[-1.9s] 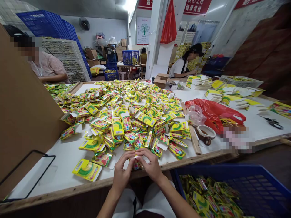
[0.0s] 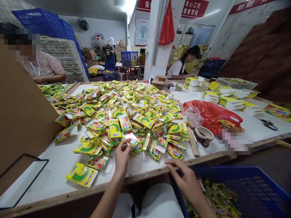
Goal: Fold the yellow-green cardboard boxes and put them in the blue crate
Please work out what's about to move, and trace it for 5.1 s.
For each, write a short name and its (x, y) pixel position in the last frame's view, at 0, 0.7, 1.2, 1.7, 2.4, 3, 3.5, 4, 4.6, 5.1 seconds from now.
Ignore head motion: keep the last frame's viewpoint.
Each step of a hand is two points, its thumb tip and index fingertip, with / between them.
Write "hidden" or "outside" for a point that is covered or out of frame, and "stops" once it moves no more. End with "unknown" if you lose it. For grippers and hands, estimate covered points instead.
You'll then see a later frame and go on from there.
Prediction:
yellow-green cardboard box: (132, 140) (134, 163) (133, 165) (137, 164) hidden hidden hidden hidden hidden hidden
yellow-green cardboard box: hidden (134, 136) (134, 136) (134, 136) (136, 140) (133, 164) (131, 165) (131, 167) (131, 167) hidden
left hand: (132, 143)/(131, 140) (131, 162)/(133, 155) (131, 159)/(132, 156) (131, 160)/(133, 156) (135, 149)/(137, 148) (130, 165)/(129, 153) (127, 162)/(127, 157) (129, 159)/(130, 156) (129, 162)/(132, 159) (133, 152)/(131, 145)
right hand: (170, 164)/(166, 163) (139, 156)/(136, 155) (137, 156)/(134, 156) (146, 159)/(142, 159) (141, 143)/(141, 138) (140, 158)/(135, 156) (136, 155)/(134, 150) (133, 158)/(131, 156) (134, 159)/(131, 159) (160, 153)/(158, 147)

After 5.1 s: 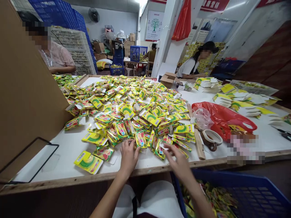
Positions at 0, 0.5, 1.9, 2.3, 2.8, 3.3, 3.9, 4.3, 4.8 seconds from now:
yellow-green cardboard box: (141, 139) (140, 148) (135, 158) (135, 157) (145, 158) hidden hidden hidden hidden
yellow-green cardboard box: (133, 142) (133, 142) (133, 142) (133, 142) (133, 142) (137, 148) (136, 158) stops
left hand: (139, 147)/(137, 140) (135, 154)/(136, 148) (132, 152)/(134, 150) (132, 150)/(134, 148) (133, 151)/(136, 147) (142, 152)/(137, 140) (131, 150)/(132, 148) (134, 149)/(134, 148) (133, 151)/(135, 150)
right hand: (166, 150)/(164, 145) (143, 150)/(143, 143) (138, 150)/(134, 149) (137, 148)/(135, 148) (152, 152)/(148, 152) (154, 160)/(153, 156) (140, 146)/(137, 146) (138, 148)/(136, 149) (137, 149)/(135, 149)

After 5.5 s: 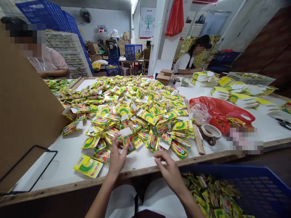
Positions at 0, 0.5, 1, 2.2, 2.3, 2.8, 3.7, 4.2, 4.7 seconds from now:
yellow-green cardboard box: (128, 140) (135, 159) (134, 160) hidden hidden hidden hidden hidden hidden
yellow-green cardboard box: (152, 141) (152, 141) (152, 141) (142, 146) (141, 154) (135, 160) (135, 160) (195, 177) hidden
yellow-green cardboard box: (128, 126) (128, 126) (128, 126) (128, 126) (128, 126) (128, 126) (128, 126) (126, 129) (129, 132)
left hand: (127, 144)/(121, 134) (132, 154)/(133, 149) (132, 151)/(133, 149) (139, 150)/(135, 142) (136, 156)/(131, 146) (133, 156)/(136, 152) (133, 151)/(134, 150) (131, 130)/(124, 124) (137, 137)/(128, 128)
right hand: (157, 157)/(154, 156) (139, 148)/(136, 148) (136, 148)/(133, 148) (157, 155)/(156, 150) (147, 152)/(147, 146) (138, 151)/(134, 150) (137, 149)/(134, 150) (189, 159)/(188, 159) (147, 150)/(146, 146)

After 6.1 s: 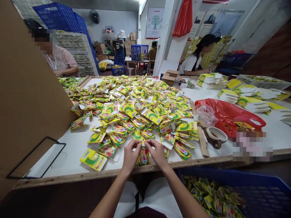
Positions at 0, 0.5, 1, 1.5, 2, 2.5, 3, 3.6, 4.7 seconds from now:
yellow-green cardboard box: (144, 155) (164, 157) hidden hidden hidden hidden hidden hidden hidden
yellow-green cardboard box: (116, 139) (116, 139) (119, 139) (139, 153) (139, 155) (139, 156) (142, 156) hidden hidden
yellow-green cardboard box: (119, 130) (119, 130) (119, 130) (119, 130) (119, 130) (119, 130) (119, 130) (123, 135) (141, 154)
left hand: (142, 144)/(143, 144) (131, 147)/(132, 140) (121, 147)/(123, 140) (134, 155)/(132, 145) (136, 151)/(136, 144) (136, 147)/(137, 146) (133, 149)/(133, 144) (123, 139)/(121, 140) (139, 148)/(140, 147)
right hand: (146, 142)/(144, 143) (167, 149)/(164, 149) (158, 154)/(156, 157) (142, 151)/(145, 143) (143, 145)/(141, 143) (140, 145)/(139, 145) (147, 148)/(146, 148) (165, 154)/(162, 154) (143, 146)/(141, 148)

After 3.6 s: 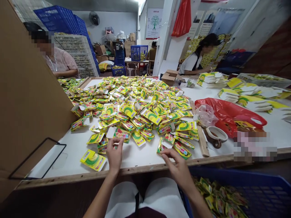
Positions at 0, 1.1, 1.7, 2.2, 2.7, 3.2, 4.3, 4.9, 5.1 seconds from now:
yellow-green cardboard box: (121, 135) (138, 154) (138, 153) (199, 169) hidden hidden hidden hidden hidden
yellow-green cardboard box: (95, 139) (95, 139) (95, 139) (97, 138) (114, 147) (139, 156) (139, 156) hidden hidden
left hand: (122, 139)/(120, 141) (138, 148)/(139, 147) (137, 147)/(138, 146) (106, 143)/(98, 136) (113, 142)/(114, 142) (136, 153)/(136, 148) (137, 152)/(139, 148) (140, 153)/(141, 151) (138, 153)/(140, 151)
right hand: (163, 154)/(160, 154) (142, 146)/(140, 148) (141, 147)/(140, 147) (197, 156)/(196, 154) (150, 153)/(148, 152) (143, 149)/(141, 148) (143, 149)/(140, 148) (163, 146)/(159, 142) (167, 144)/(163, 141)

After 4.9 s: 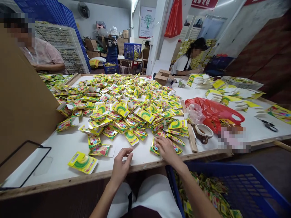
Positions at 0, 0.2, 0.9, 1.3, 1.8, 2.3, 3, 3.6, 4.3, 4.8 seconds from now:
yellow-green cardboard box: (156, 146) (156, 146) (150, 152) (135, 145) (133, 155) (130, 157) (130, 156) hidden hidden hidden
yellow-green cardboard box: (159, 137) (158, 137) (157, 138) (151, 148) (151, 148) (151, 148) (151, 148) (152, 149) (133, 156) (134, 157)
left hand: (133, 153)/(134, 150) (131, 153)/(133, 151) (144, 155)/(142, 145) (137, 152)/(134, 144) (130, 154)/(130, 146) (128, 150)/(129, 148) (127, 149)/(129, 149) (131, 151)/(133, 149) (130, 154)/(132, 149) (131, 151)/(133, 149)
right hand: (156, 144)/(152, 141) (159, 142)/(156, 139) (153, 147)/(149, 143) (140, 154)/(137, 142) (138, 150)/(137, 144) (133, 147)/(131, 147) (131, 148)/(130, 148) (157, 147)/(154, 140) (139, 150)/(137, 146) (136, 149)/(134, 148)

